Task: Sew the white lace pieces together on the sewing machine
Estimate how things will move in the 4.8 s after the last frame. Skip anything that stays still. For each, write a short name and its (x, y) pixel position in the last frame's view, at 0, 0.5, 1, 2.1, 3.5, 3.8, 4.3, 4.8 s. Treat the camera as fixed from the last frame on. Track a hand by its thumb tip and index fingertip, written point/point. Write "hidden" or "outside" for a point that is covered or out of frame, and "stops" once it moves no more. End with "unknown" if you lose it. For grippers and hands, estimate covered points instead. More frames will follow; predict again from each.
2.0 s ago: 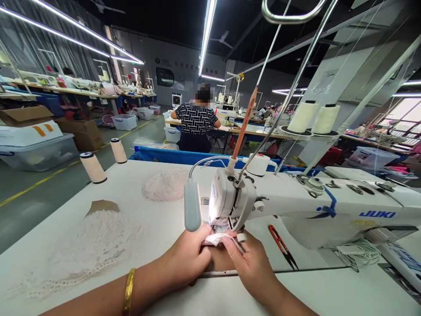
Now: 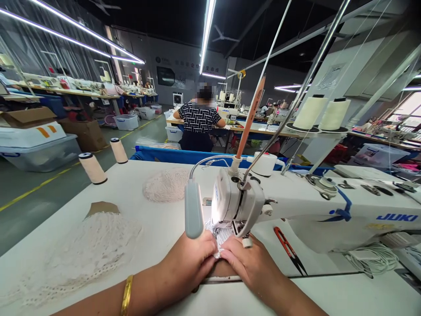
white lace piece: (220, 239) (220, 235) (218, 244) (216, 238) (219, 268) (218, 271) (218, 261) (217, 248)
left hand: (214, 253)/(214, 263) (216, 238)/(208, 255) (212, 267)/(210, 278) (211, 246)/(212, 253) (204, 265)/(203, 276) (208, 267)/(206, 279) (210, 263)/(209, 271) (206, 276)/(213, 284)
right hand: (226, 249)/(228, 259) (231, 245)/(217, 248) (231, 265)/(217, 271) (230, 255)/(213, 251) (242, 249)/(231, 255) (232, 266)/(217, 272) (237, 259)/(225, 268) (235, 267)/(220, 273)

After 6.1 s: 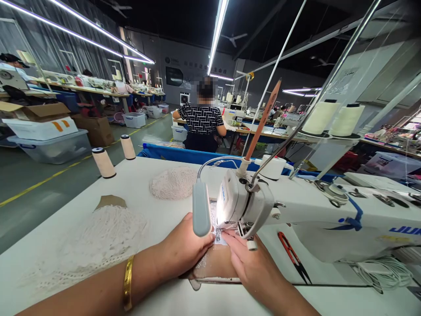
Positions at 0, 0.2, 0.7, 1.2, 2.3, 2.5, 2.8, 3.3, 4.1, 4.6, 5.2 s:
white lace piece: (218, 234) (217, 233) (186, 275) (211, 282) (216, 285) (217, 286) (221, 292) (231, 293) (226, 279) (227, 269) (227, 264)
left hand: (212, 238)/(215, 244) (206, 239)/(210, 235) (184, 241)/(185, 235) (206, 246)/(205, 257) (210, 254)/(220, 261) (212, 251)/(223, 259) (216, 255)/(225, 267) (214, 263)/(209, 270) (217, 252)/(219, 262) (215, 246)/(221, 250) (218, 245)/(222, 249)
right hand: (240, 249)/(219, 234) (239, 248)/(221, 239) (206, 290)/(198, 287) (223, 285)/(223, 266) (231, 265)/(228, 267) (231, 266)/(223, 256) (237, 270)/(231, 272) (231, 254)/(230, 264) (228, 259)/(215, 258) (233, 250)/(219, 246) (232, 247)/(217, 240)

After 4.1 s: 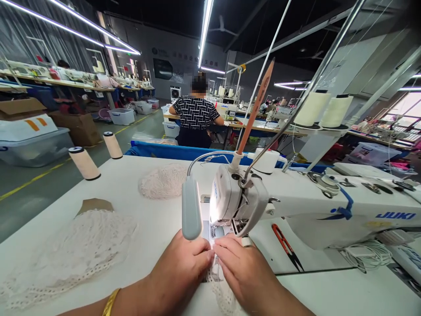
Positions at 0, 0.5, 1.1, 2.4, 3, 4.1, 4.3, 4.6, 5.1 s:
white lace piece: (221, 277) (222, 268) (222, 262) (222, 241) (219, 246) (219, 239) (220, 241) (217, 239) (213, 240)
left hand: (211, 251)/(214, 261) (209, 246)/(216, 249) (212, 244)/(217, 248) (211, 239)/(213, 250) (208, 256)/(215, 265) (209, 239)/(211, 247) (204, 232)/(207, 237) (203, 225)/(206, 225) (203, 260)/(209, 269)
right hand: (223, 257)/(210, 257) (227, 247)/(213, 245) (226, 244)/(211, 239) (224, 240)/(219, 249) (218, 270)/(219, 268) (222, 252)/(212, 243) (224, 250)/(212, 236) (227, 249)/(216, 240) (227, 258)/(217, 264)

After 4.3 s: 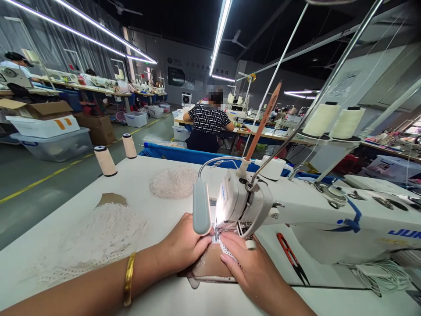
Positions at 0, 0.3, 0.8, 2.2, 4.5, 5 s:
white lace piece: (224, 242) (221, 240) (218, 241) (217, 233) (171, 183) (171, 183)
white lace piece: hidden hidden hidden hidden (90, 247) (195, 301)
left hand: (209, 233)/(212, 237) (209, 226)/(212, 226) (208, 258)/(213, 268) (213, 245)/(215, 255) (129, 259)/(126, 263) (195, 272)/(193, 257)
right hand: (228, 252)/(217, 237) (231, 251)/(221, 241) (231, 260)/(220, 265) (232, 249)/(218, 237) unknown

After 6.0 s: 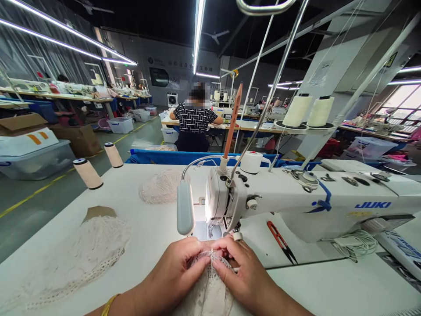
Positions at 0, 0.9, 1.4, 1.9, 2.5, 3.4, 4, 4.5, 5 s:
white lace piece: (210, 284) (210, 286) (210, 300) (216, 280) (216, 272) (214, 270) (212, 249) (213, 238) (211, 244)
left hand: (210, 255)/(207, 269) (214, 257)/(211, 268) (221, 277)/(214, 292) (207, 256)/(214, 262) (205, 249)/(214, 250) (206, 248)/(212, 251) (201, 253)/(203, 263) (205, 248)/(202, 254) (213, 253)/(205, 258)
right hand: (218, 261)/(211, 255) (219, 254)/(219, 262) (220, 269)/(221, 273) (219, 246)/(214, 245) (227, 246)/(215, 247) (225, 240)/(209, 240) (224, 258)/(217, 264) (225, 234)/(223, 242) (223, 236)/(219, 242)

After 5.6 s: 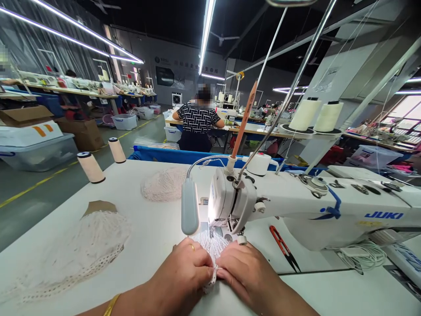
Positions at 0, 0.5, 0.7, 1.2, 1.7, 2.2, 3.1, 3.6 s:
white lace piece: (212, 249) (214, 242) (212, 242) (214, 246) (214, 238) (214, 236) (210, 231) (208, 241)
left hand: (204, 271)/(213, 284) (203, 256)/(211, 263) (211, 247)/(205, 259) (213, 269)/(209, 279) (209, 256)/(209, 265) (203, 257)/(212, 264) (206, 239)/(212, 244) (207, 248)/(193, 255)
right hand: (220, 267)/(225, 278) (221, 251)/(220, 252) (216, 255)/(212, 242) (226, 271)/(217, 279) (230, 258)/(214, 258) (230, 257)/(215, 257) (229, 244)/(211, 236) (231, 248)/(213, 242)

